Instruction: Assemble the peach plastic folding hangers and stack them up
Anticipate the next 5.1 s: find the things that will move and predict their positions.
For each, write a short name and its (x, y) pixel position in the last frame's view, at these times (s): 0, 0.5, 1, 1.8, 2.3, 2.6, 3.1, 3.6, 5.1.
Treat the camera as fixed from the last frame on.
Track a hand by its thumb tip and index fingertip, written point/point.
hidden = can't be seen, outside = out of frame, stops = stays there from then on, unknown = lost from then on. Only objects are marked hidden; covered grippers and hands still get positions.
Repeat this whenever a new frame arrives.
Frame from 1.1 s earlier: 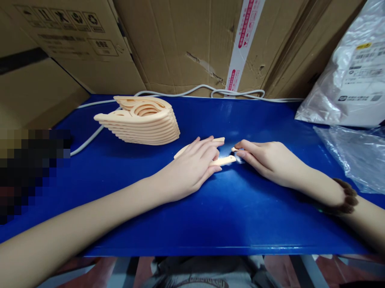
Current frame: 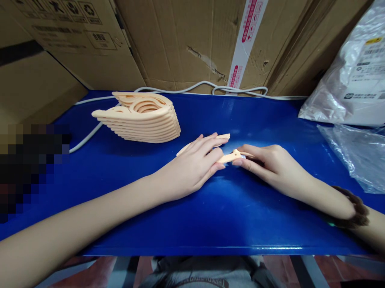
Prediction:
right hand: (236, 160)/(238, 164) (235, 161)/(237, 165) (238, 161)/(234, 159) (236, 164)/(234, 156) (235, 162)/(238, 165) (236, 163)/(238, 165) (235, 161)/(243, 167) (235, 161)/(238, 168) (236, 161)/(239, 161)

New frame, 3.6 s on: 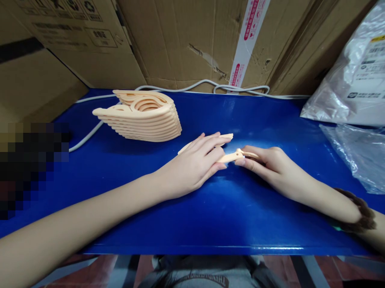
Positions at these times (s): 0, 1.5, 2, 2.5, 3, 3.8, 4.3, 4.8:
small curved peach hanger piece: (248, 154) (248, 155) (248, 160) (249, 163) (250, 165) (252, 167) (250, 165) (250, 160)
left hand: (224, 165)/(228, 155) (224, 167)/(225, 160) (223, 168)/(224, 163) (224, 168)/(223, 165) (224, 170)/(222, 167) (224, 173)/(222, 170) (223, 171)/(222, 169) (223, 168)/(223, 165)
right hand: (237, 161)/(240, 167) (238, 161)/(241, 161) (240, 163)/(241, 163) (242, 163)/(246, 159) (240, 165)/(253, 166) (239, 169)/(258, 172) (236, 168)/(253, 174) (236, 164)/(254, 174)

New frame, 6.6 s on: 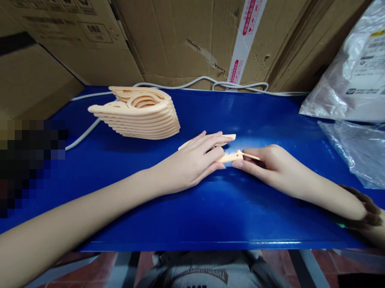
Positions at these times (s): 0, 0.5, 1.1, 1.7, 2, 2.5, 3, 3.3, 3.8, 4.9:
peach folding hanger body: (214, 149) (213, 151) (213, 149) (214, 151) (213, 152) (213, 153) (213, 154) (213, 156) (216, 159) (208, 160)
small curved peach hanger piece: (250, 156) (247, 162) (249, 157) (249, 161) (248, 162) (248, 164) (248, 166) (249, 168) (250, 177) (256, 178)
right hand: (234, 164)/(247, 172) (234, 165)/(246, 172) (234, 162)/(242, 172) (237, 162)/(251, 171) (238, 163)/(253, 168) (237, 165)/(252, 166) (236, 167)/(253, 166) (235, 171)/(252, 170) (234, 180)/(254, 179) (233, 218)/(247, 191)

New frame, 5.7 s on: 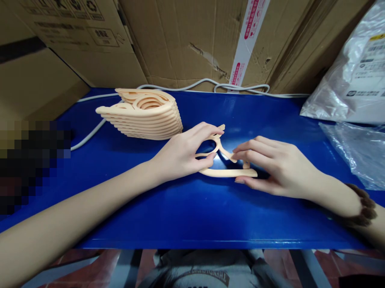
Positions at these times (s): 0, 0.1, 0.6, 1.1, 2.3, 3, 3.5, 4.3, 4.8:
peach folding hanger body: (209, 154) (209, 154) (211, 157) (212, 158) (215, 157) (215, 158) (176, 96) (138, 100) (138, 99)
small curved peach hanger piece: (231, 156) (225, 162) (229, 169) (231, 164) (234, 150) (233, 150) (216, 76) (157, 91) (157, 91)
left hand: (212, 153)/(225, 135) (212, 152)/(225, 135) (215, 156)/(227, 138) (221, 162)/(228, 133) (220, 171)/(230, 133) (226, 179)/(228, 141) (196, 132)/(195, 58) (140, 111)/(143, 69) (145, 113)/(150, 68)
right hand: (238, 179)/(235, 163) (238, 184)/(231, 169) (237, 185)/(224, 177) (238, 177)/(223, 172) (229, 181)/(228, 157) (233, 176)/(229, 142) (241, 156)/(232, 141) (239, 162)/(232, 142) (239, 162)/(232, 142)

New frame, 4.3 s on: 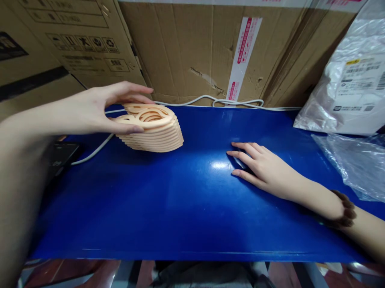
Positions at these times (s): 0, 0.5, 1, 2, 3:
left hand: (145, 129)/(149, 93) (150, 131)/(155, 93) (137, 86)/(143, 66) (134, 110)/(131, 94) unknown

